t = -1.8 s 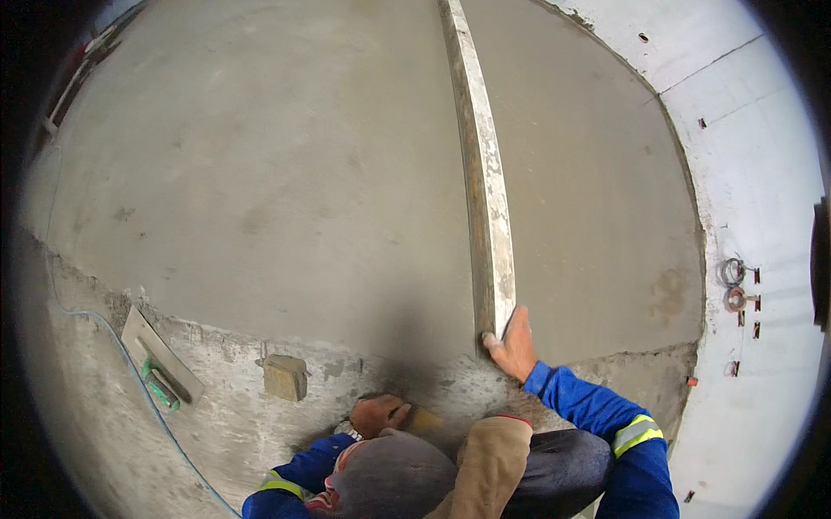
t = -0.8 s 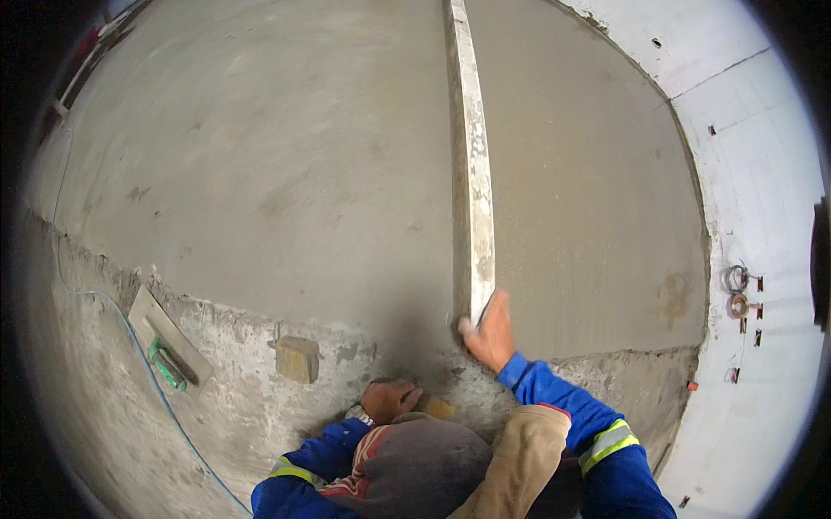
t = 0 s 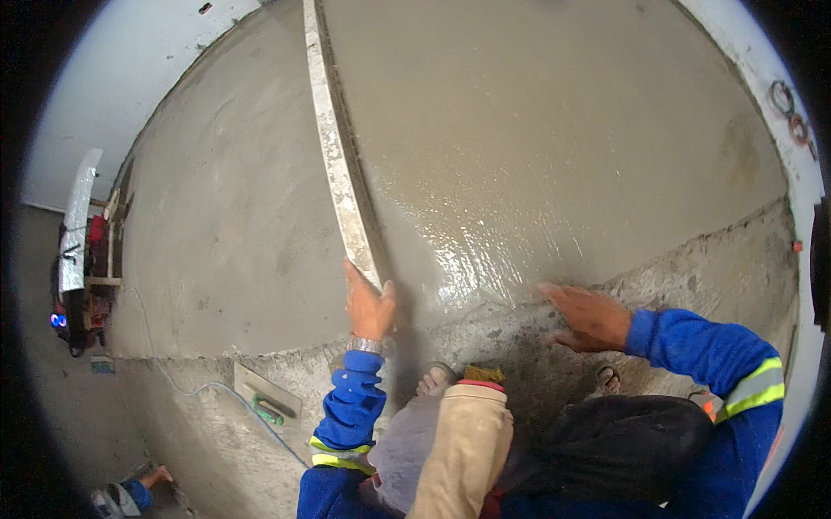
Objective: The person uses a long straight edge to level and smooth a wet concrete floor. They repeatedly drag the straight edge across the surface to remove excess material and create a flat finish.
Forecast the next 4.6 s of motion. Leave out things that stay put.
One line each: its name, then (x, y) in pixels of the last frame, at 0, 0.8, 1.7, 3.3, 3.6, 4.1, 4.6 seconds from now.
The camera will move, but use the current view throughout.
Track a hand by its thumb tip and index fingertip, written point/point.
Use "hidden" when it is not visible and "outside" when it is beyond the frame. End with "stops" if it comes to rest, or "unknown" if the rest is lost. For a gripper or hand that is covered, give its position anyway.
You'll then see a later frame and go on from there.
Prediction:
long metal straight edge: (335, 136) (311, 131) (269, 162) stops
left hand: (390, 285)/(343, 263) (327, 271)/(285, 259) (276, 296)/(246, 287) (271, 308)/(254, 303) (269, 310)/(260, 305) stops
right hand: (552, 338)/(547, 288) (598, 359)/(591, 321) (592, 361)/(587, 321) (598, 356)/(587, 320) (600, 339)/(587, 311) (589, 343)/(578, 314) (594, 340)/(582, 316)

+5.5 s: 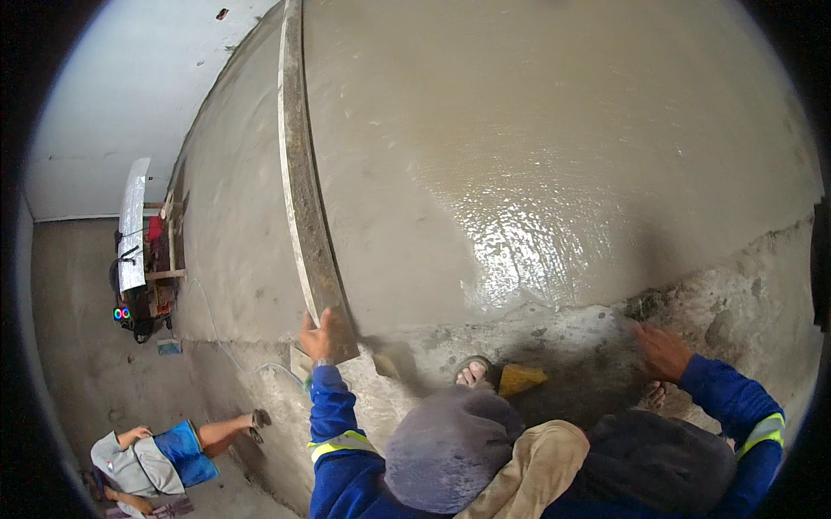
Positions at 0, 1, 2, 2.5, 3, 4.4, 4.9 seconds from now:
long metal straight edge: (299, 162) (300, 191) (305, 196) (315, 194) (331, 196) (335, 128) (345, 128)
left hand: (328, 311)/(316, 308) (335, 297)/(320, 307) (340, 264)/(304, 242) (346, 255)/(311, 233) (365, 254)/(327, 229) (374, 228)/(338, 199) (380, 230)/(345, 199)

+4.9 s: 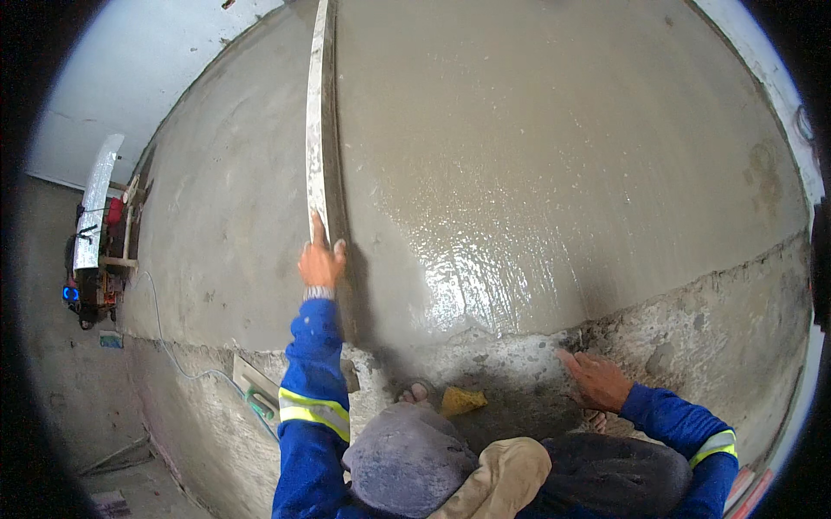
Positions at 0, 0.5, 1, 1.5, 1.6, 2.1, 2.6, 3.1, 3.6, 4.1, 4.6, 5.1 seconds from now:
long metal straight edge: (322, 145) (331, 152) (327, 142) (339, 135) (342, 142) (340, 141) (351, 134) (357, 137) (364, 127) (370, 134) (380, 123) (383, 124)
left hand: (338, 249)/(310, 214) (351, 258)/(322, 221) (349, 250)/(320, 213) (356, 239)/(328, 201) (359, 250)/(330, 211) (358, 243)/(330, 204) (364, 243)/(338, 202) (364, 248)/(339, 206) (369, 239)/(345, 197) (374, 245)/(349, 202) (379, 236)/(356, 191) (383, 236)/(360, 191)

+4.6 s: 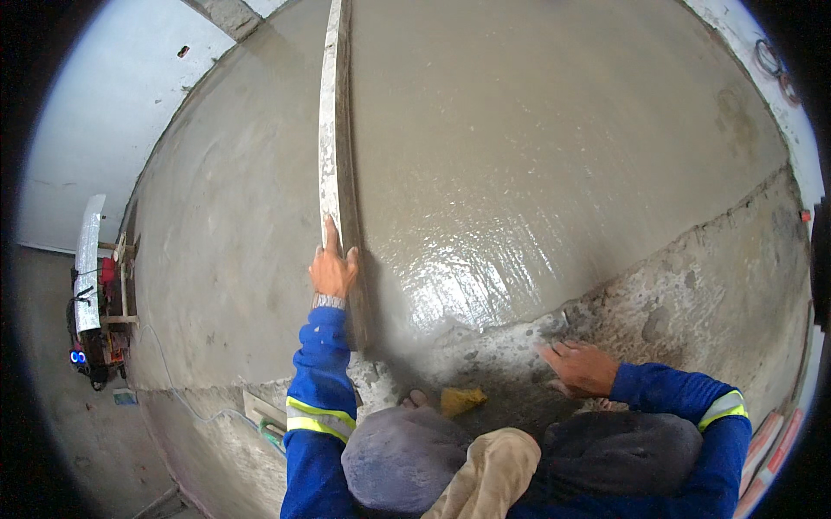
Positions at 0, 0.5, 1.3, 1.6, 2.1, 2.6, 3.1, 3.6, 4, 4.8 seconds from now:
long metal straight edge: (334, 149) (337, 149) (348, 132) (353, 131) (367, 142) (376, 135) (382, 154) (441, 150) (491, 137) (493, 125)
left hand: (352, 255)/(323, 217) (356, 255)/(327, 216) (362, 239)/(335, 199) (368, 233)/(340, 193) (380, 246)/(351, 205) (390, 238)/(363, 196) (393, 245)/(364, 201) (457, 251)/(425, 204) (510, 228)/(477, 181) (512, 227)/(486, 184)
right hand: (558, 375)/(540, 342) (558, 378)/(545, 340) (560, 370)/(543, 341) (559, 375)/(546, 342) (555, 380)/(547, 339) (554, 380)/(545, 339) (508, 400)/(490, 358) (557, 417)/(552, 394) (551, 418)/(548, 403) (539, 425)/(538, 415)

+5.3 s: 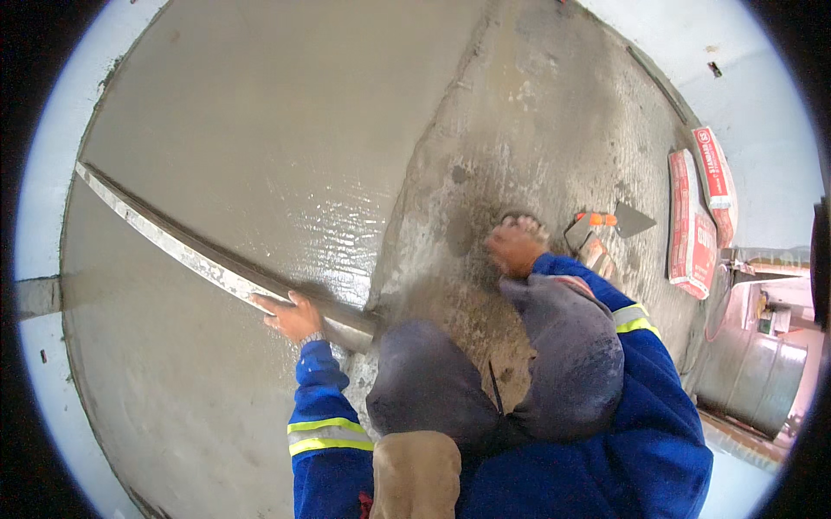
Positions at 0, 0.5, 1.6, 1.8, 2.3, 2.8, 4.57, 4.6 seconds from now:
long metal straight edge: (195, 254) (205, 238) (205, 239) (205, 234) (208, 223) (212, 215) (258, 185) (258, 183)
left hand: (294, 293)/(252, 295) (296, 310)/(257, 307) (261, 288)/(228, 295) (259, 280)/(225, 284) (260, 270)/(225, 271) (261, 254)/(226, 257) (328, 231)/(286, 229) (328, 231)/(286, 228)
right hand: (502, 263)/(494, 250) (527, 233)/(531, 220) (552, 239)/(544, 235) (552, 242)/(545, 237) (554, 240)/(546, 236) (553, 244)/(544, 240) stops

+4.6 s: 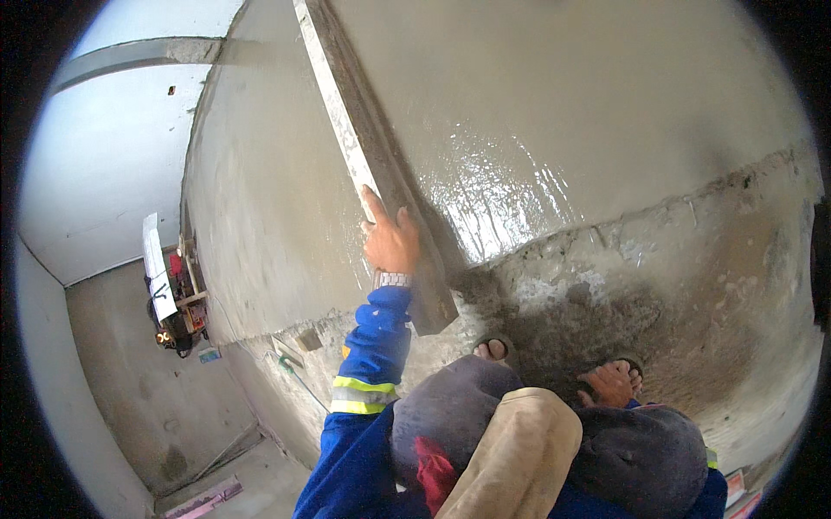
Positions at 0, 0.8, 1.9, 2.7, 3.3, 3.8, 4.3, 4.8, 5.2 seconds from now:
long metal straight edge: (353, 123) (346, 92) (370, 95) (376, 68) (384, 67) (396, 59) (403, 63) (419, 61) (422, 54)
left hand: (400, 209)/(357, 186) (391, 166)/(348, 143) (420, 174)/(376, 142) (431, 152)/(386, 120) (446, 158)/(399, 123) (453, 141)/(402, 105) (447, 142)/(405, 109) (462, 144)/(420, 104) (471, 137)/(426, 96)
right hand: (581, 396)/(582, 380) (579, 395)/(581, 378) (579, 395)/(580, 377) (576, 395)/(579, 377) (577, 394)/(581, 377) (557, 347)/(559, 322) (497, 263)/(491, 221) (516, 262)/(514, 222) (524, 252)/(523, 213)

